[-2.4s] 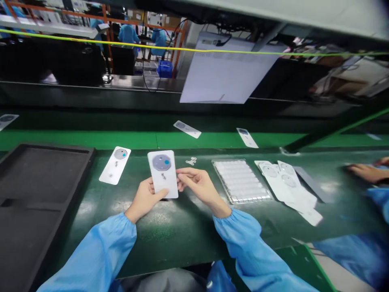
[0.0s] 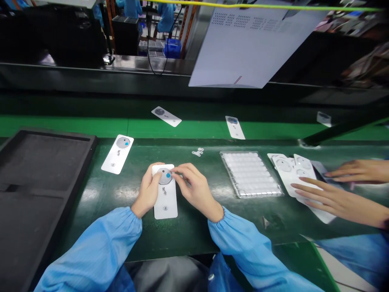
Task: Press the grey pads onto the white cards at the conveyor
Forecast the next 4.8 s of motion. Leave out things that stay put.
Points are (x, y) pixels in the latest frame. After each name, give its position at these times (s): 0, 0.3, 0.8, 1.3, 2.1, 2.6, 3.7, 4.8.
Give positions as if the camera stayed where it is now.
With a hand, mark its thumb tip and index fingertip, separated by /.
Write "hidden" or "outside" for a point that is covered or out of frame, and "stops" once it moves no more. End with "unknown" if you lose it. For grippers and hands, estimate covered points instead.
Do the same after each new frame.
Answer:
left hand: (161, 173)/(164, 167) (167, 175)/(165, 166) (168, 175)/(170, 165) (172, 177)/(172, 167) (171, 178)/(171, 167) (170, 177)/(169, 166) stops

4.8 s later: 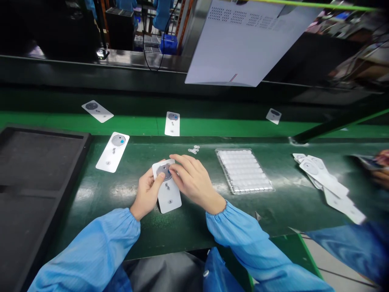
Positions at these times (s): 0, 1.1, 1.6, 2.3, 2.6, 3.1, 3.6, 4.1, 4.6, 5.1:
right hand: (171, 170)/(168, 169) (171, 171)/(171, 162) (167, 171)/(164, 170) (165, 175)/(164, 171) (167, 172)/(165, 171) (167, 172)/(165, 171) (167, 171)/(165, 172) (166, 172)/(166, 165) (173, 171)/(168, 170) (172, 170)/(168, 170)

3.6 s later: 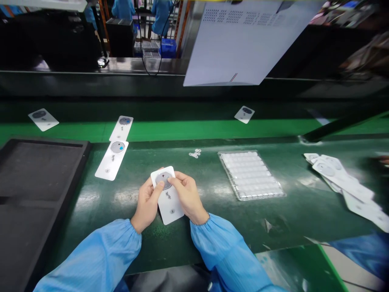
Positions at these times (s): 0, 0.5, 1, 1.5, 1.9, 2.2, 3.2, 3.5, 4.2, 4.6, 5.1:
white phone back card: (168, 195) (168, 194) (169, 194) (171, 195) (171, 195) (171, 195) (169, 196) (182, 182) (181, 199) (172, 197) (167, 219)
white phone back card: (122, 128) (122, 128) (122, 128) (122, 128) (122, 128) (122, 128) (122, 128) (122, 128) (48, 85) (115, 161) (118, 160)
left hand: (164, 182)/(163, 170) (164, 181)/(162, 169) (165, 181)/(164, 170) (166, 182)/(167, 171) (164, 181)/(163, 169) (164, 182)/(163, 168) (166, 184)/(166, 172) (149, 147)/(145, 144) (66, 75)/(60, 67) (129, 165)/(120, 144) (173, 197)/(166, 188)
right hand: (166, 179)/(164, 180) (165, 180)/(165, 172) (172, 178)/(167, 178) (171, 178)/(167, 178) (173, 181)/(169, 181) (174, 182)/(169, 181) (166, 181)/(163, 179) (179, 173)/(179, 168) (181, 177)/(178, 178) (179, 179)/(175, 179) (180, 200)/(170, 182)

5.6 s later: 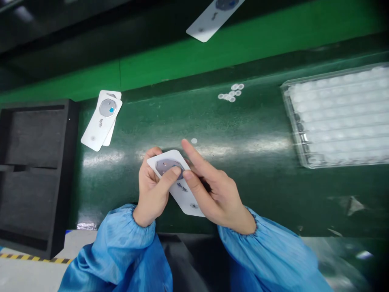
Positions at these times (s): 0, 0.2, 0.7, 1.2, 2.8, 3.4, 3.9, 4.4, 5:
white phone back card: (181, 185) (183, 186) (177, 181) (180, 182) outside outside stops
white phone back card: (213, 17) (213, 17) (213, 17) (213, 17) (213, 17) hidden hidden (152, 146) (178, 163)
left hand: (180, 166)/(163, 157) (180, 166)/(166, 157) (181, 162)/(167, 154) (184, 175)/(178, 144) unknown
right hand: (187, 176)/(183, 141) (188, 175)/(187, 138) (198, 164)/(194, 142) (189, 165)/(182, 164) (339, 261)/(326, 267) unknown

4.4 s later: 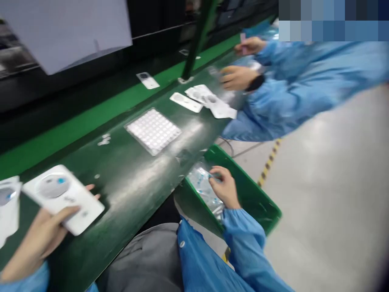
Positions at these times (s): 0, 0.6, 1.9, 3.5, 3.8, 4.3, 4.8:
white phone back card: (64, 199) (98, 198) (98, 200) (99, 203) (108, 207) (109, 214) (109, 215)
left hand: (91, 198)/(92, 184) (101, 190)/(102, 181) (103, 193)/(103, 183) (102, 188)/(105, 184) (100, 194)/(105, 188) (97, 197)/(104, 184) (97, 197)/(104, 184)
right hand: (210, 176)/(214, 175) (219, 176)/(222, 180) (217, 183)/(220, 184) (224, 182)/(223, 184) (209, 173)/(206, 175) (102, 202)/(99, 203) (104, 204)/(98, 205)

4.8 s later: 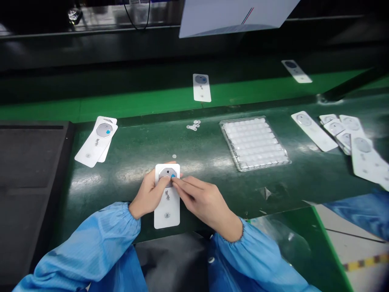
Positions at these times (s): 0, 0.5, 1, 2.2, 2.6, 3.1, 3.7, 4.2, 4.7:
white phone back card: (167, 195) (168, 197) (168, 197) (166, 196) (156, 184) (153, 180) (158, 183) (158, 197) (159, 197)
small translucent round pad: (174, 156) (174, 156) (174, 156) (174, 156) (173, 156) hidden hidden (172, 174) (174, 176)
left hand: (170, 175)/(176, 164) (171, 176)/(177, 166) (172, 176)/(178, 167) (170, 173)/(168, 158) (153, 162)/(150, 148) (150, 161)/(139, 140) (160, 165)/(166, 162) (170, 173)/(175, 179) (174, 179)/(178, 181)

